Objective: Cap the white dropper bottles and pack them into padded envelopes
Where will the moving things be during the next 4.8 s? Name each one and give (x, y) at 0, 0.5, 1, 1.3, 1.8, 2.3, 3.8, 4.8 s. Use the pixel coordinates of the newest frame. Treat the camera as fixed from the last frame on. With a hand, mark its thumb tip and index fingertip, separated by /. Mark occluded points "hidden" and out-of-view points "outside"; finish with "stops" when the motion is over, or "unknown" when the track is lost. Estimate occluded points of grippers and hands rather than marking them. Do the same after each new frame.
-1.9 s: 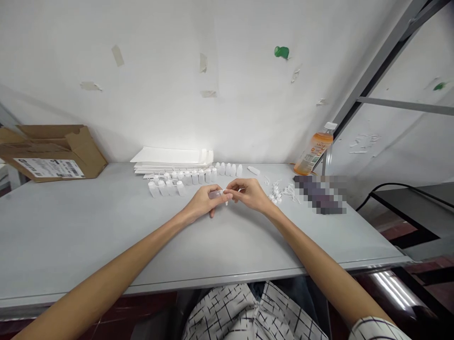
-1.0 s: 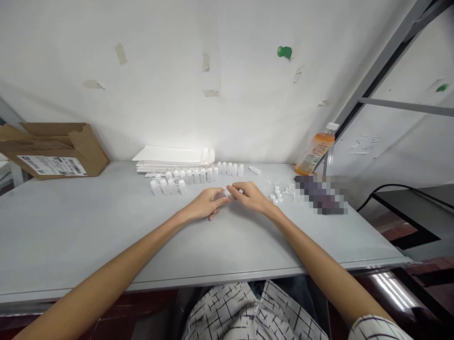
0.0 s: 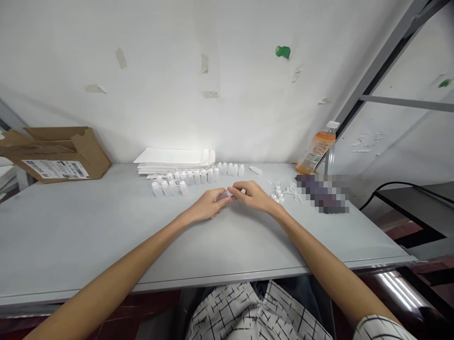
small white dropper bottle: (225, 195) (225, 193) (224, 195) (223, 196) (223, 194) (223, 196) (219, 183) (225, 189)
left hand: (235, 198)/(233, 200) (234, 196)/(231, 201) (232, 198)/(232, 201) (234, 198)/(233, 199) (235, 200)/(234, 200) (233, 199)/(233, 200) (226, 184)/(222, 184) (228, 190)/(232, 192)
right hand: (229, 190)/(237, 200) (230, 188)/(233, 196) (227, 192)/(234, 199) (226, 190)/(240, 201) (225, 188)/(239, 200) (226, 189)/(238, 201) (236, 177)/(232, 177) (234, 185)/(225, 187)

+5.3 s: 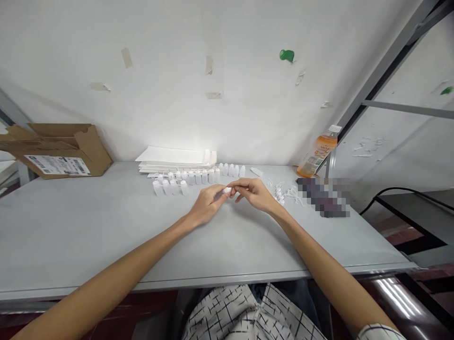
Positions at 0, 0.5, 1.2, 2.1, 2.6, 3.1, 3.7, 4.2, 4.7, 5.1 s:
small white dropper bottle: (226, 191) (227, 190) (228, 194) (228, 195) (225, 192) (200, 187) (186, 190) (189, 189) stops
small white dropper bottle: (256, 171) (256, 171) (256, 171) (256, 171) (256, 171) (256, 171) (256, 171) (256, 171) (255, 172) (237, 189)
left hand: (230, 192)/(233, 194) (230, 191)/(232, 196) (230, 195)/(228, 202) (229, 197)/(230, 201) (230, 193)/(231, 195) (181, 142)/(187, 153) (169, 140)/(176, 155) (194, 157)/(200, 166) (235, 200)/(231, 207) (233, 190)/(227, 204)
right hand: (235, 187)/(226, 189) (236, 186)/(227, 188) (238, 193)/(228, 193) (237, 195)/(229, 188) (235, 189)/(234, 191) (215, 175)/(214, 178) (196, 177)/(194, 182) (231, 158)/(228, 162) (259, 174)/(258, 172) (243, 193)/(246, 188)

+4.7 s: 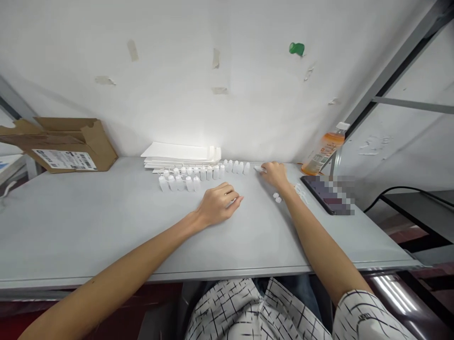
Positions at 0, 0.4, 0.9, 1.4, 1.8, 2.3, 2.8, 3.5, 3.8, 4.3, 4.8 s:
small white dropper bottle: (259, 169) (243, 185) (227, 187) (229, 186) (231, 185) (233, 185) (234, 185) (234, 186) (235, 186) (233, 183) (230, 181)
small translucent dropper tip: hidden hidden hidden hidden (266, 177) (263, 177) (243, 179) (238, 181) (238, 183) (238, 181) (234, 179)
left hand: (240, 197)/(236, 203) (238, 186)/(231, 200) (231, 177)/(229, 184) (234, 181)/(233, 187) (235, 183)/(234, 190) (236, 184)/(235, 191) (235, 185)/(240, 186) (236, 186)/(239, 185) (237, 188)/(239, 186) (233, 178)/(237, 180) (232, 181)/(237, 178)
right hand: (263, 171)/(262, 169) (248, 189)/(251, 185) (263, 173)/(266, 176) (279, 181)/(277, 180) (271, 180)/(269, 178) (268, 181)/(265, 180) (245, 179)/(247, 180) (239, 183)/(238, 179) (240, 186)/(238, 184) (238, 183)/(235, 183) (234, 182)/(234, 181)

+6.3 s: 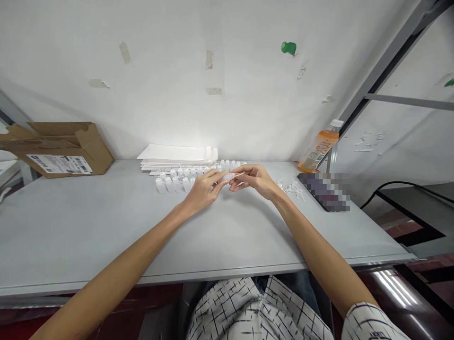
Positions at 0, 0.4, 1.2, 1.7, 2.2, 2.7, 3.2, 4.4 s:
small white bottle cap: hidden hidden hidden hidden hidden (273, 192) (266, 190) (235, 181)
right hand: (235, 176)/(231, 176) (232, 179)/(233, 178) (231, 177)/(232, 176) (228, 178)/(228, 177) (231, 177)/(234, 180) (265, 177)/(268, 179) (270, 187)/(267, 189) (239, 182)/(237, 183)

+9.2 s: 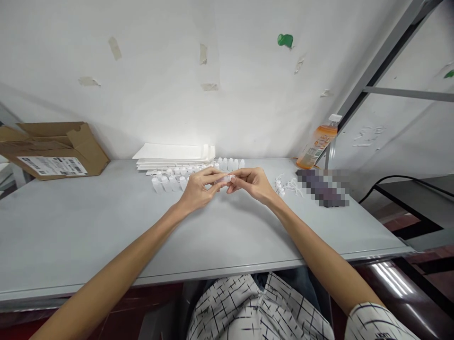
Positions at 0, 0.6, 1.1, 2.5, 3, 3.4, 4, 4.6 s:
thin white plastic loop: hidden hidden (260, 187) (236, 181) (234, 181) (235, 183) (231, 191) (232, 191)
right hand: (230, 179)/(226, 180) (232, 178)/(228, 180) (262, 187)/(261, 187) (235, 179)/(240, 188) (232, 175)/(239, 182) (232, 176)/(242, 189) (232, 180)/(236, 185) (232, 173)/(246, 187)

